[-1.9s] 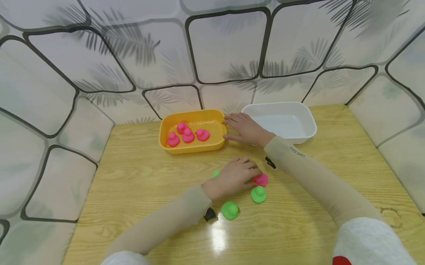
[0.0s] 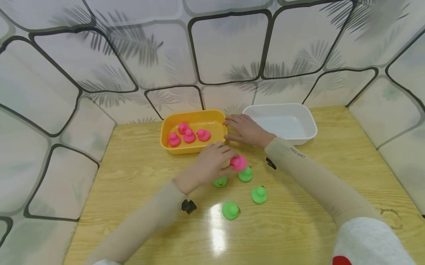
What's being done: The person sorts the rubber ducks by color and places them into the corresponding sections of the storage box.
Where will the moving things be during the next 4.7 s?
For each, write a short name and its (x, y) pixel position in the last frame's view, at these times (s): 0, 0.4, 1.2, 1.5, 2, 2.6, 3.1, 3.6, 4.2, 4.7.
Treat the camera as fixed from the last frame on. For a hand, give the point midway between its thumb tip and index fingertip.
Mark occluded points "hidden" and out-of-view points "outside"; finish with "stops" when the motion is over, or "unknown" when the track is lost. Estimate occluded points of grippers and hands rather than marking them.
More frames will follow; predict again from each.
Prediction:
pink rubber duck: (239, 163) (225, 146) (200, 121) (197, 120) (197, 124) (208, 125) stops
left hand: (236, 163) (222, 145) (198, 122) (195, 120) (194, 120) (194, 123) (200, 125) (210, 126) (221, 128) (232, 128)

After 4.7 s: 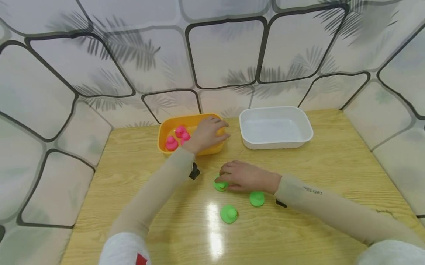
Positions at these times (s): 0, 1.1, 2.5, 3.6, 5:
green rubber duck: (220, 185) (226, 181) (256, 156) (268, 144) (282, 125)
left hand: (229, 131) (244, 128) stops
right hand: (221, 185) (228, 183) (260, 157) (271, 146) (283, 125)

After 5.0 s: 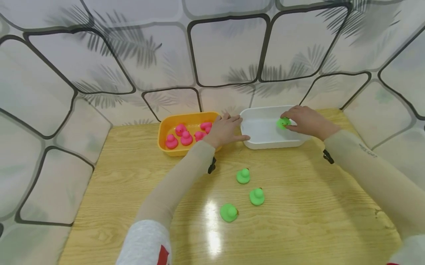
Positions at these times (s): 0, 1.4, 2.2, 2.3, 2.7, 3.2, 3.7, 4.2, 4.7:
right hand: (284, 125) (287, 127) (280, 146) (279, 149) (271, 161) (262, 180) (257, 197) stops

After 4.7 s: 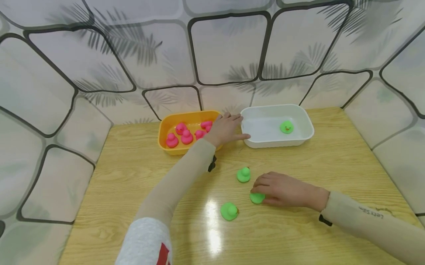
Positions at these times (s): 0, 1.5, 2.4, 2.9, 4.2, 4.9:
green rubber duck: (257, 197) (271, 173) (284, 134) (283, 127) (279, 134) (279, 134)
right hand: (256, 197) (273, 174) (287, 136) (285, 128) (283, 137) (269, 159)

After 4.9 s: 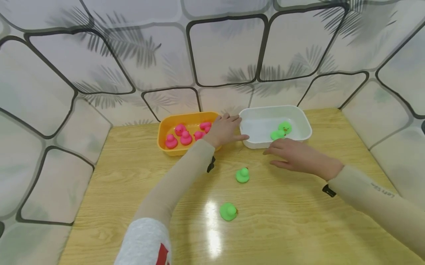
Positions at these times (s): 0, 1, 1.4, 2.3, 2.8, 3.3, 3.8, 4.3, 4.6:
green rubber duck: (228, 212) (228, 212) (228, 212) (228, 212) (238, 208) (252, 193) (265, 162) (271, 134) (273, 125)
right hand: (268, 160) (245, 186) (235, 199) (229, 212) (239, 208) (254, 193) (266, 163) (274, 134) (275, 126)

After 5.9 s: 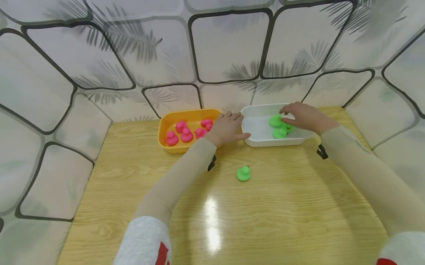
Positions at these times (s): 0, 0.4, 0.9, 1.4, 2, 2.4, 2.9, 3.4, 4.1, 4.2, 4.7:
green rubber duck: (244, 174) (244, 174) (244, 174) (244, 174) (243, 175) (245, 177) (251, 176) (259, 162) (265, 139) (266, 137) (266, 129)
right hand: (280, 119) (279, 123) (270, 139) (255, 161) (244, 175) (245, 177) (252, 175) (261, 162) (268, 139) (268, 138) (268, 129)

